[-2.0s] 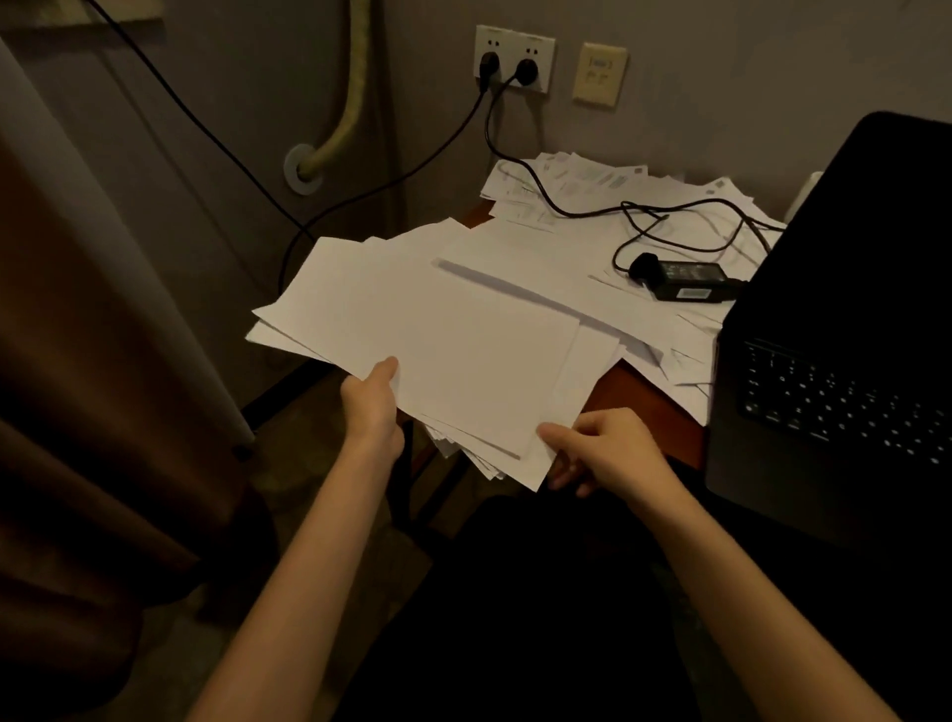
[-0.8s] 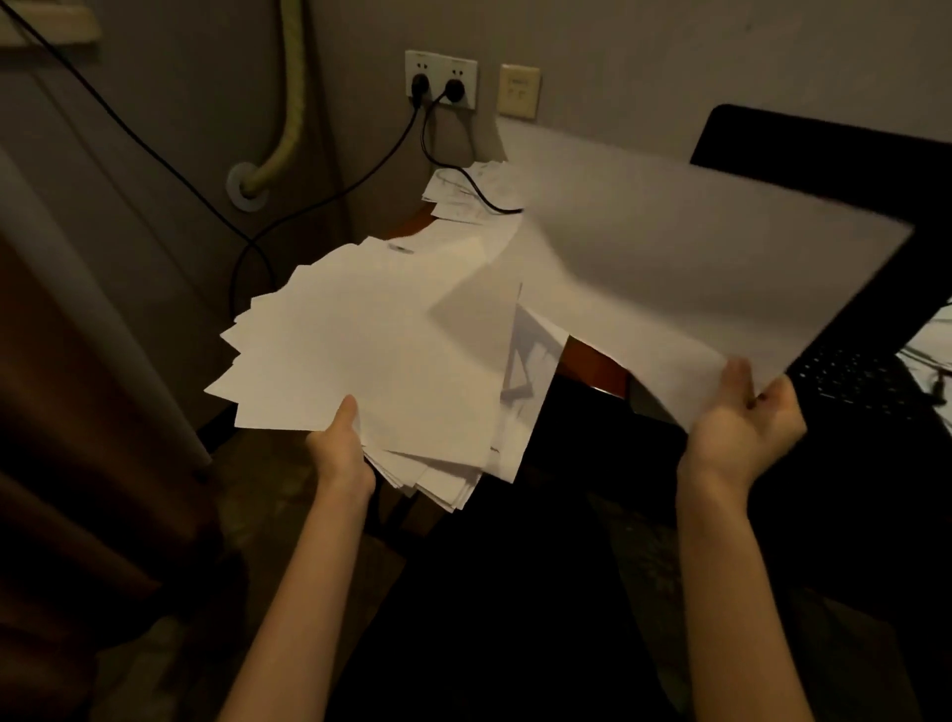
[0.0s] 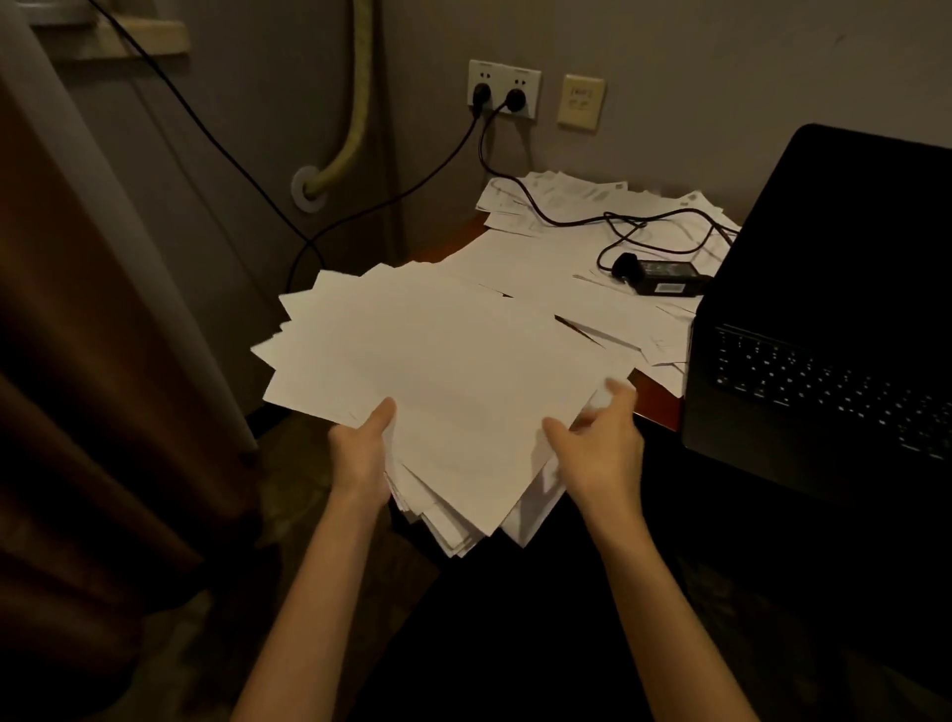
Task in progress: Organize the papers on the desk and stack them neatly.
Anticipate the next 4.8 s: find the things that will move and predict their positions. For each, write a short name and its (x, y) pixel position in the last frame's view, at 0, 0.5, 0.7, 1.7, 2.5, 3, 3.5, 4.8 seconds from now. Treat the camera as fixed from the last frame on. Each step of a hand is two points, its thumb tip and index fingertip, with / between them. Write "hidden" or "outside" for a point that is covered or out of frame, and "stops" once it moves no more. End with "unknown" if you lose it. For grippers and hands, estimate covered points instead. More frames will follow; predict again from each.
stack of white papers: (439, 387) (475, 301) (511, 197) (579, 144) (582, 174) (610, 156) (586, 200) (585, 191)
left hand: (397, 403)/(385, 394) (424, 269)/(412, 250) (456, 194)/(437, 149) (522, 130)/(499, 110) (532, 78)/(504, 71) (535, 78)/(508, 80) (537, 134)/(525, 135) (525, 232)/(512, 223)
right hand: (546, 414)/(593, 381) (546, 271)/(569, 255) (615, 186)/(662, 151) (640, 155)/(678, 135) (656, 172)/(678, 161) (678, 168)/(690, 153) (631, 208)/(649, 194) (616, 263)/(627, 256)

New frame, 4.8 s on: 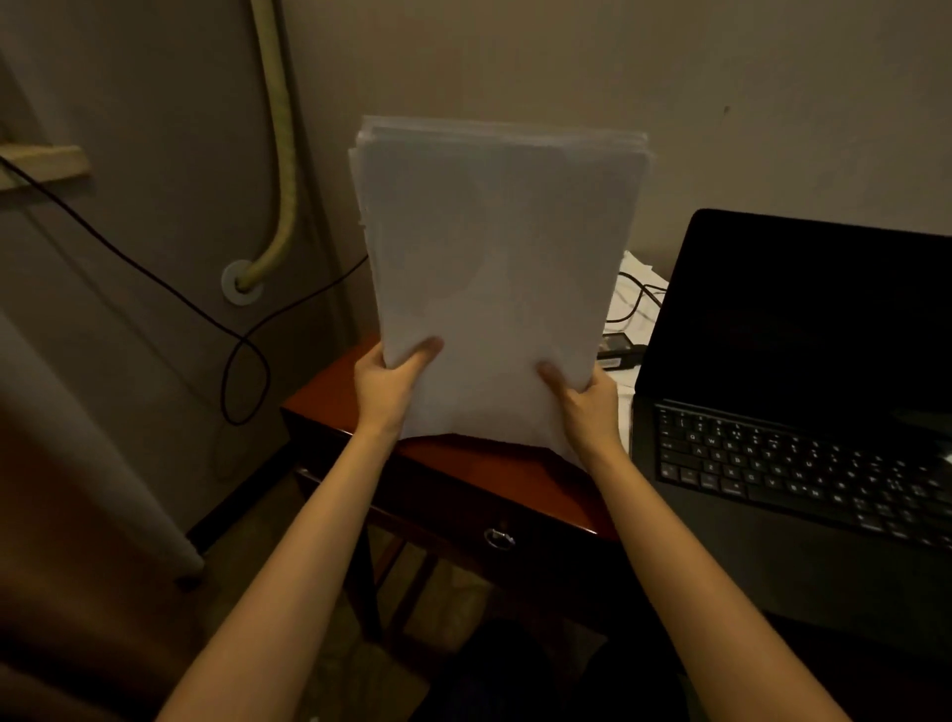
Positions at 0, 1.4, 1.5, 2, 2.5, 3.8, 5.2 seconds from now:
stack of white papers: (494, 290) (316, 421) (305, 423) (314, 437) (299, 446) (380, 434) (368, 446)
white paper sheet: hidden (466, 364) (464, 367) (476, 341) (367, 437) hidden hidden
white paper sheet: hidden hidden hidden (479, 380) (479, 380) (518, 377) (395, 448)
left hand: (438, 339)/(424, 330) (283, 485)/(278, 466) (277, 482)/(271, 463) (284, 492)/(273, 472) (310, 469)/(306, 454) (318, 448)/(329, 442) (344, 463)/(329, 437)
right hand: (538, 360)/(550, 350) (472, 397)/(474, 373) (483, 396)/(474, 376) (525, 360)/(521, 355) (335, 426)/(349, 428) (535, 395)/(523, 355) (441, 401)/(425, 387)

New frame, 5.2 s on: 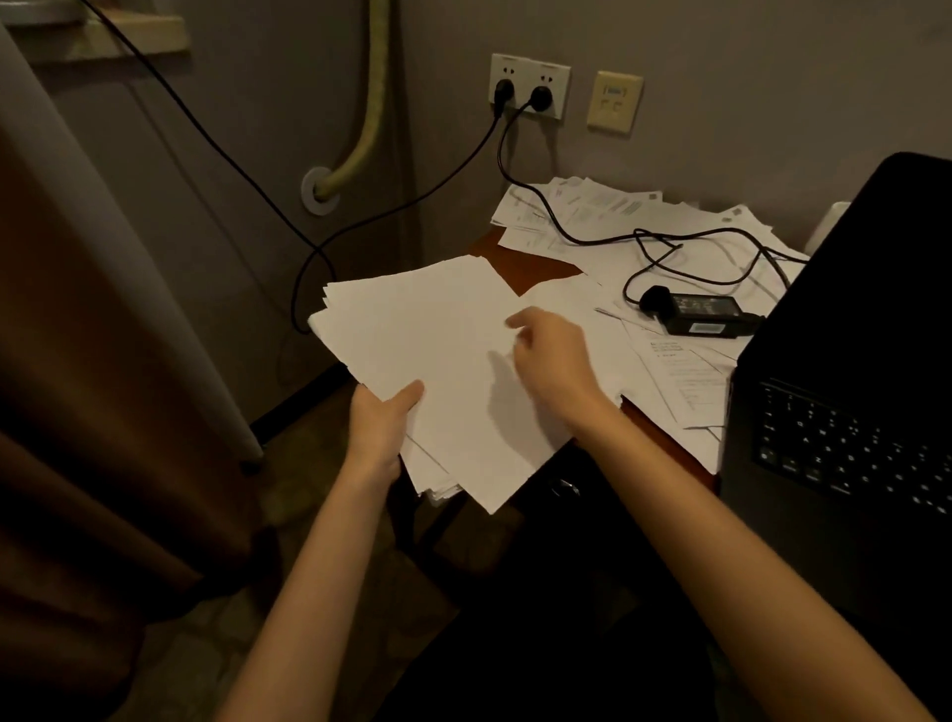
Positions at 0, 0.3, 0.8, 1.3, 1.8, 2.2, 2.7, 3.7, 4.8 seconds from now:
stack of white papers: (443, 372) (456, 386) (470, 399) (468, 397) (482, 389) (516, 404) (539, 382) (538, 416) (520, 385)
white paper sheet: (610, 342) (610, 342) (625, 344) (589, 290) (524, 400) hidden hidden hidden hidden
printed paper sheet: (677, 369) (677, 369) (677, 369) (677, 369) (677, 369) (662, 331) (668, 328) (566, 346) (531, 372)
white paper sheet: hidden hidden hidden hidden hidden hidden hidden (690, 378) (648, 326)
left hand: (419, 385)/(405, 357) (412, 398)/(397, 364) (428, 417)/(405, 379) (437, 408)/(410, 380) (439, 411)/(432, 394) (459, 401)/(447, 367) (482, 375)/(484, 349) (469, 348)/(491, 338) (460, 367)/(458, 339)
right hand: (527, 339)/(509, 322) (593, 365)/(602, 343) (640, 380)/(636, 360) (577, 385)/(579, 354) (448, 400)/(466, 428) (639, 356)/(653, 345) (678, 363)/(667, 349) (503, 365)/(528, 399) (673, 378)/(665, 357)

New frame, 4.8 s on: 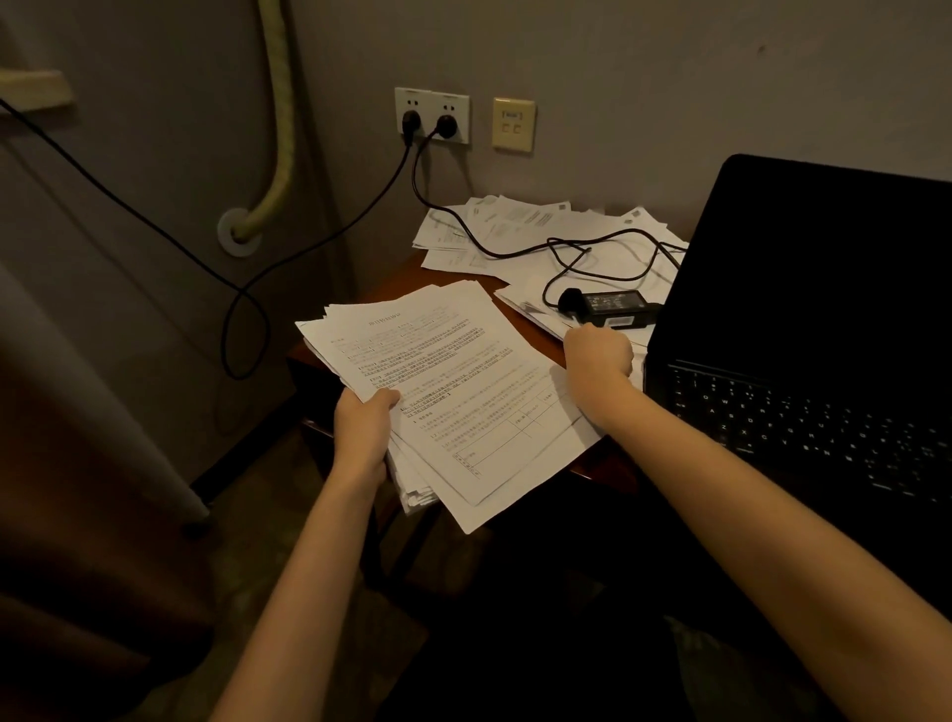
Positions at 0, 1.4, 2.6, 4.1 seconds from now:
stack of white papers: (454, 399) (453, 398) (480, 368) (479, 385)
white paper sheet: (565, 327) (456, 383) hidden hidden
white paper with a doodle: hidden (609, 343) (585, 309) (481, 198)
left hand: (392, 390)/(387, 363) (408, 390)/(398, 362) (420, 358)/(417, 336) (416, 360)/(416, 338)
right hand: (594, 372)/(586, 354) (507, 353)/(508, 363) (572, 321)/(582, 316) (537, 82)/(529, 82)

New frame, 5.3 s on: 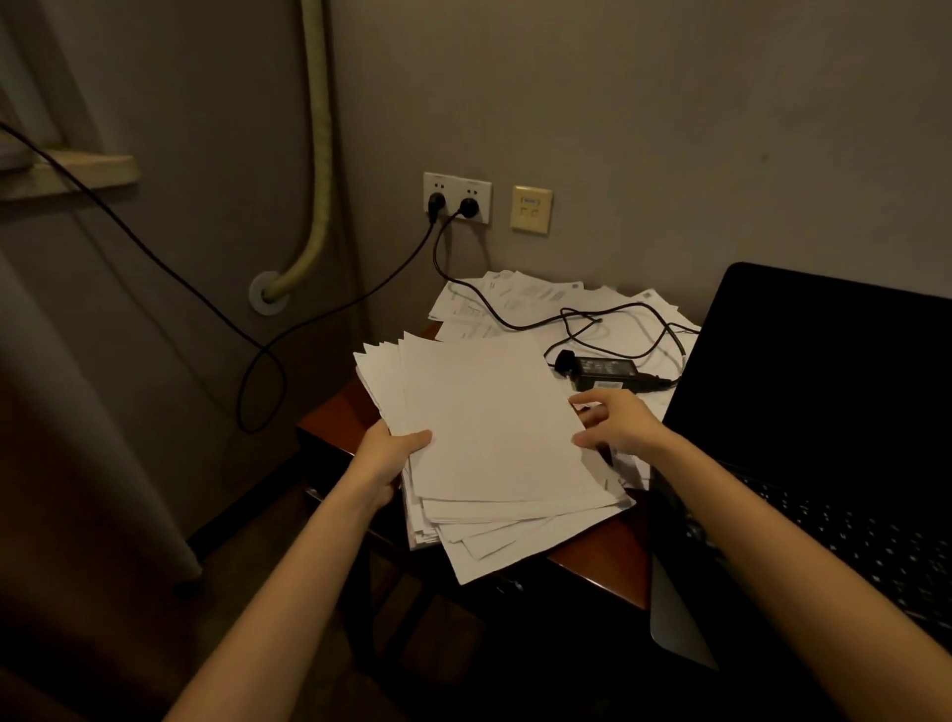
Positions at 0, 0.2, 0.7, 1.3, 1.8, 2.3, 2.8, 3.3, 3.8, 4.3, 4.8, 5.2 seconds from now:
stack of white papers: (483, 447) (492, 419) (523, 265) (516, 300) (515, 317) (525, 310) (509, 301) (511, 323) (504, 348) (480, 358) (495, 373) (492, 380)
left hand: (431, 435)/(424, 415) (437, 406)/(431, 373) (451, 277)/(440, 245) (462, 239)/(433, 227) (458, 175)/(425, 178) (429, 134)/(423, 174) (407, 358)/(397, 356) (432, 389)/(439, 380) (417, 378)/(407, 353) (374, 360)/(369, 337) (401, 338)/(384, 315) (400, 353)/(388, 326)
right hand: (570, 443)/(570, 404) (543, 404)/(560, 388) (590, 277)/(618, 251) (573, 292)/(586, 272) (573, 295)/(582, 291) (597, 279)/(601, 274) (585, 326)/(595, 321) (590, 346)/(572, 335) (576, 389)/(580, 371) (608, 393)/(606, 384) (591, 366)/(621, 347) (589, 380)/(598, 361)

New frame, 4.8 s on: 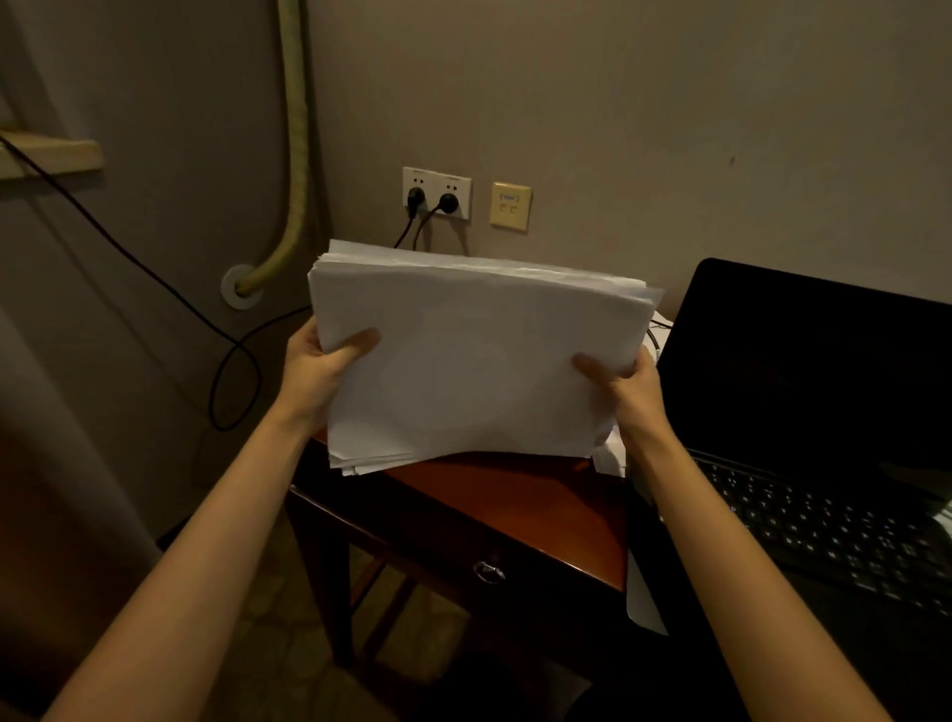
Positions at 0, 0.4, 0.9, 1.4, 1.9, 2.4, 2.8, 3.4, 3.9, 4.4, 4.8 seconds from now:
stack of white papers: (476, 365) (473, 372) (480, 381) (462, 416) (430, 468) (416, 438) (415, 451) stops
printed paper sheet: hidden hidden hidden hidden hidden (463, 329) (463, 329) (463, 329) (463, 329) (461, 318) (475, 281)
left hand: (384, 328)/(365, 305) (382, 343)/(370, 316) (391, 372)/(378, 343) (241, 316)/(362, 363) (363, 481)/(377, 461) (373, 443)/(340, 436) (453, 357)/(447, 352) (463, 333)/(460, 331) (461, 330)/(454, 326) (427, 317)/(420, 306) (427, 304)/(424, 301)
right hand: (571, 356)/(599, 339) (569, 370)/(577, 352) (554, 410)/(566, 382) (547, 415)/(553, 397) (488, 407)/(505, 381) (450, 413)/(463, 387) (482, 366)/(486, 354) (478, 340)/(490, 325) (479, 339)/(491, 333) (492, 334)/(490, 319) (523, 314)/(516, 312)

